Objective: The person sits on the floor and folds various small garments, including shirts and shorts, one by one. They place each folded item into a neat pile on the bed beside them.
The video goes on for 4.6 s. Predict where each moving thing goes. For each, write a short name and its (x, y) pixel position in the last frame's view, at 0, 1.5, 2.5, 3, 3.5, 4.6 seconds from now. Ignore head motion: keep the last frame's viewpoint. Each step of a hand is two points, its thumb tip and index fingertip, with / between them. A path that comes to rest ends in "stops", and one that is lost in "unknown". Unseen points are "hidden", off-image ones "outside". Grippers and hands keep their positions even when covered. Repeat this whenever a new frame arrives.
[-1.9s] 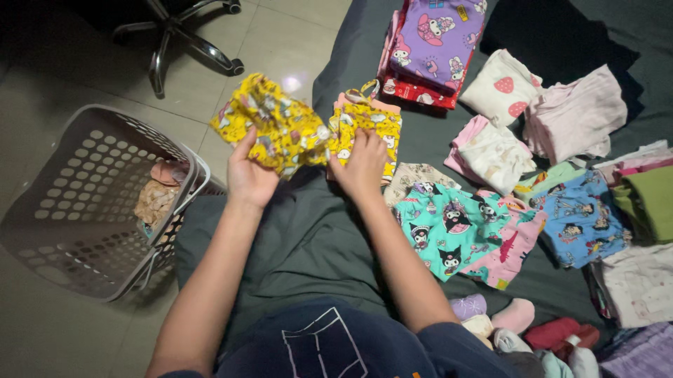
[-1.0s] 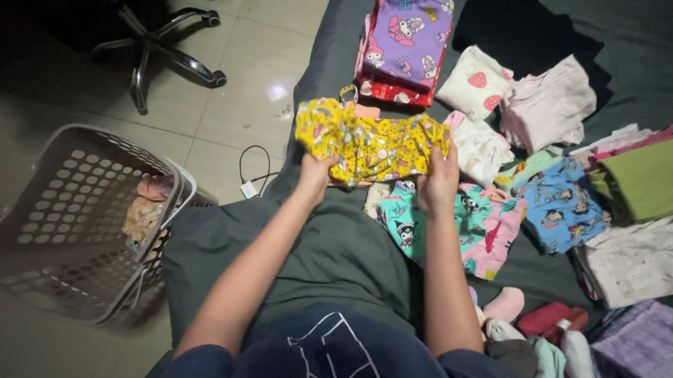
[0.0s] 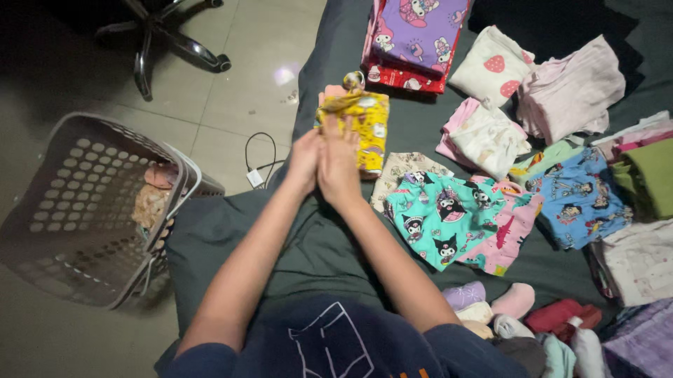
yellow cartoon-print strappy top: (355, 128) (648, 184) outside outside hidden hidden
left hand: (324, 137)/(329, 131) (627, 171)/(615, 162) outside (649, 210)/(659, 179) (182, 253)/(175, 251) unknown
right hand: (327, 147)/(335, 117) (589, 166)/(610, 144) outside (644, 131)/outside (227, 233)/(214, 207) (194, 228)/(190, 214)

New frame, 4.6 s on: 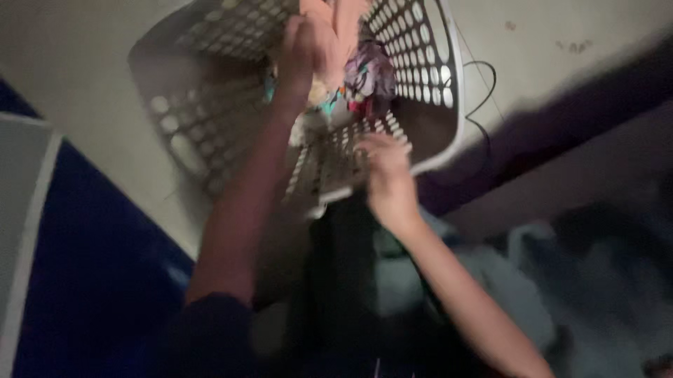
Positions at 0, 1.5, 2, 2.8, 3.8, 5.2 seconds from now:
peach shorts: hidden (450, 311) (372, 252) (307, 277) (289, 338) (581, 349)
right hand: (366, 173)/(367, 148) (457, 273)/(449, 248) (442, 278)/(463, 265) (346, 272)/(339, 244) (368, 241)/(374, 225) outside

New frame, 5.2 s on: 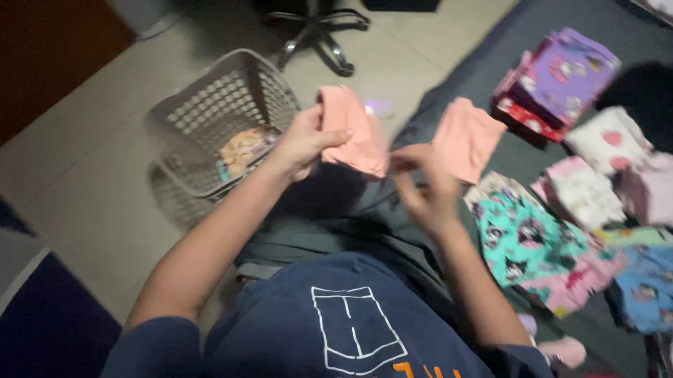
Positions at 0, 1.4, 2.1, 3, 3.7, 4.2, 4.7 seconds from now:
peach shorts: (352, 131) (360, 154) (457, 155) hidden hidden hidden hidden
peach top: (467, 140) (478, 139) (498, 164) (451, 143) outside outside outside
left hand: (345, 136)/(347, 116) (354, 146)/(359, 142) (446, 149)/(449, 131) (444, 147)/(430, 141) outside outside outside
right hand: (399, 169)/(399, 157) (445, 163)/(452, 163) (529, 182)/(524, 172) (474, 138)/(495, 131) outside outside outside

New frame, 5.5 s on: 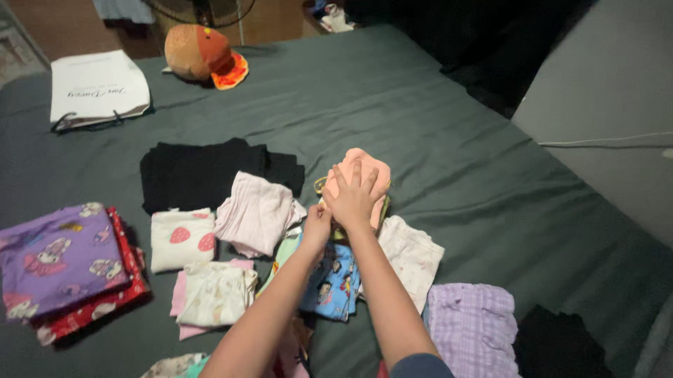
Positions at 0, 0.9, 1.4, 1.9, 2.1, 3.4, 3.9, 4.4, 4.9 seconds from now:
left hand: (332, 211)/(329, 206) outside outside outside outside outside outside outside unknown
right hand: (327, 192)/(337, 168) outside outside outside outside outside outside outside outside

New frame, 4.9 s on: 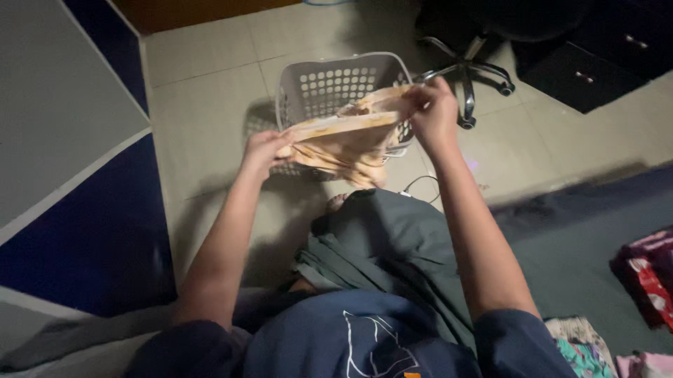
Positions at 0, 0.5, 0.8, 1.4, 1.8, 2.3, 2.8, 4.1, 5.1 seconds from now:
orange floral button shirt: (345, 142) (334, 160) (329, 157) (411, 165) (391, 248) (391, 236) (427, 191) (395, 231) (397, 219)
teal cartoon-print shorts: (580, 360) (580, 360) (580, 360) (580, 360) (580, 360) (580, 360) (580, 360) (580, 360) outside
left hand: (290, 138)/(290, 140) (255, 148)/(252, 151) (258, 128)/(257, 129) (291, 149)/(295, 152) (308, 236)/(298, 238) (344, 176)/(351, 179) (317, 188)/(320, 181) (340, 193)/(332, 193) outside
right hand: (410, 105)/(407, 95) (410, 145)/(408, 140) (416, 154)/(415, 146) (541, 217)/(526, 196) (470, 299)/(464, 294) (469, 215)/(463, 217) (497, 268)/(504, 267) (475, 248)/(486, 245) outside

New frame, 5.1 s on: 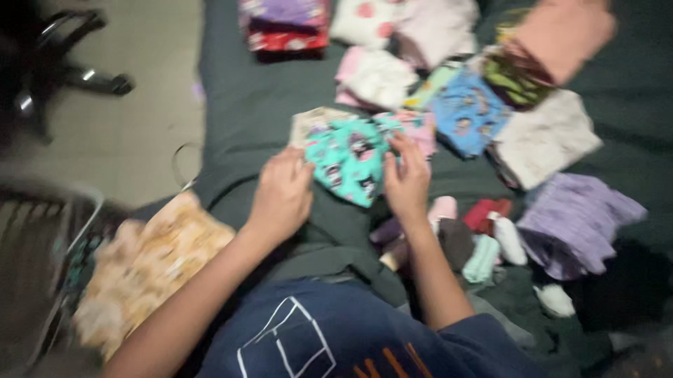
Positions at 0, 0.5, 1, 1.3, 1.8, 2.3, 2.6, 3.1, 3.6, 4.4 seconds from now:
orange floral button shirt: (153, 273) (153, 273) (153, 273) (153, 273) (153, 273) (153, 273) (153, 273) (153, 273) (154, 302) (167, 261)
orange floral shorts: hidden (420, 122) (428, 124) (419, 134) (406, 142) (451, 160) (481, 152) (310, 208) (168, 273) hidden
pink dinosaur-print shorts: (413, 132) (379, 135) (415, 129) (396, 124) (360, 133) (416, 138) (418, 143) (421, 170) stops
teal cartoon-print shorts: (347, 158) (332, 137) (361, 135) (348, 134) (332, 157) (355, 145) (347, 153) (387, 150) stops
left hand: (307, 194)/(310, 168) (398, 140)/(369, 117) (423, 166)/(398, 115) (401, 149)/(387, 106) (369, 142)/(371, 132) (406, 156)/(399, 114) (419, 160)/(405, 120) (297, 212)/(305, 201) (124, 332)/(131, 338) (203, 243)/(197, 238)
right hand: (385, 158)/(387, 142) (383, 156)/(380, 146) (434, 127)/(437, 126) (439, 121)/(434, 115) (410, 135)/(433, 121) (470, 155)/(472, 145) (501, 154)/(505, 142) (324, 195)/(313, 178) (162, 264)/(165, 229) (209, 323)/(190, 304)

